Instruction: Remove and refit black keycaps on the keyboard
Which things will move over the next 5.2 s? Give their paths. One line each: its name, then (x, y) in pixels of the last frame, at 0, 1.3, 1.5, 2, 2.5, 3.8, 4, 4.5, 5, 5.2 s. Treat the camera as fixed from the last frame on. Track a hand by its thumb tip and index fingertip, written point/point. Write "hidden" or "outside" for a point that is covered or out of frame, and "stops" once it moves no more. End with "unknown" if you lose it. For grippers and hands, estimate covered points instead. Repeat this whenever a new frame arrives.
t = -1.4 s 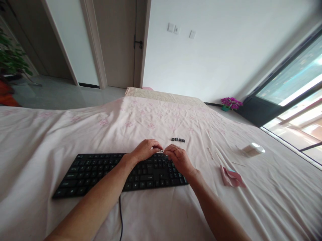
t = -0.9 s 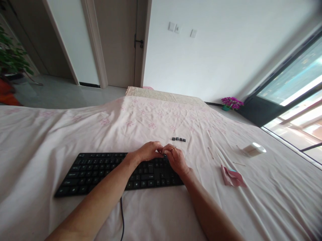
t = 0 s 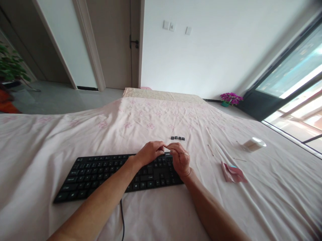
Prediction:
wire keycap puller: (170, 149) (190, 143) (185, 145) (163, 150) hidden (181, 145) (183, 145) (183, 145) (170, 151) (168, 151)
left hand: (163, 152)/(166, 150) (167, 138)/(168, 136) (165, 139)/(166, 137) (157, 151)/(162, 149) (161, 155)/(160, 154) (160, 140)/(162, 137) (162, 138)/(164, 135) (163, 137)/(164, 133) (154, 145)/(156, 145) (153, 148)/(155, 148)
right hand: (173, 148)/(168, 149) (194, 141)/(186, 142) (187, 143)/(179, 145) (167, 149)/(164, 155) (161, 149)/(160, 154) (184, 143)/(177, 144) (184, 143)/(178, 144) (183, 144)/(176, 144) (169, 151)/(164, 153) (165, 151)/(161, 154)

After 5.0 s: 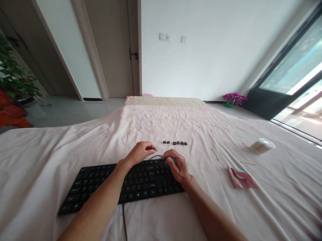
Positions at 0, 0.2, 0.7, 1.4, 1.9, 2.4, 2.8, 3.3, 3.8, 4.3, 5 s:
wire keycap puller: (170, 157) (169, 157) hidden hidden (168, 157) (177, 152) (181, 150) (183, 150) (181, 150) (173, 158) hidden
left hand: (155, 152)/(157, 151) (154, 154)/(156, 154) (155, 157)/(157, 157) (159, 163)/(157, 162) (160, 162)/(162, 157) (160, 161)/(161, 161) (159, 145)/(159, 145) (163, 143)/(162, 143) (164, 144)/(163, 142) (158, 152)/(159, 152) (164, 165)/(163, 165)
right hand: (169, 158)/(164, 159) (165, 157)/(162, 161) (160, 158)/(157, 162) (161, 158)/(158, 163) (168, 154)/(163, 157) (178, 149)/(172, 150) (183, 147)/(176, 148) (184, 147)/(177, 148) (183, 148)/(177, 148) (171, 155)/(168, 159) (162, 162)/(161, 167)

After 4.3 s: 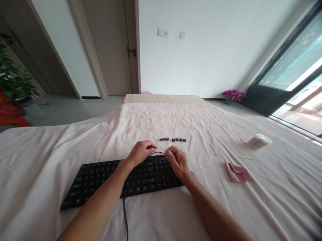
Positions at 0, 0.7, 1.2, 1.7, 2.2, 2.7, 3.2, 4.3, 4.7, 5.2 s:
wire keycap puller: (171, 154) hidden hidden hidden (182, 149) (188, 146) (178, 151) hidden hidden (183, 149)
black keycap: hidden hidden hidden hidden (162, 148) (170, 141) stops
left hand: (156, 149)/(157, 149) (163, 161)/(161, 161) (164, 163)/(162, 160) (167, 162)/(164, 162) (162, 151)/(167, 146) (168, 142)/(172, 140) (167, 143)/(166, 144) (163, 164)/(162, 162) (164, 159)/(164, 161) (161, 145)/(164, 142)
right hand: (169, 151)/(166, 155) (161, 158)/(160, 163) (164, 154)/(164, 160) (169, 157)/(166, 162) (183, 148)/(177, 149) (189, 144)/(182, 145) (178, 149)/(173, 153) (162, 159)/(160, 164) (166, 160)/(162, 162) (183, 147)/(178, 147)

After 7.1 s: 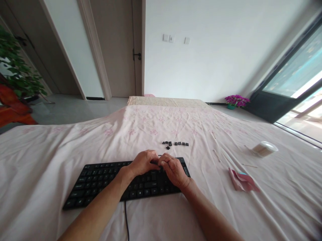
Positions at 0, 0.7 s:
right hand: (162, 161)/(160, 167) (170, 161)/(166, 167)

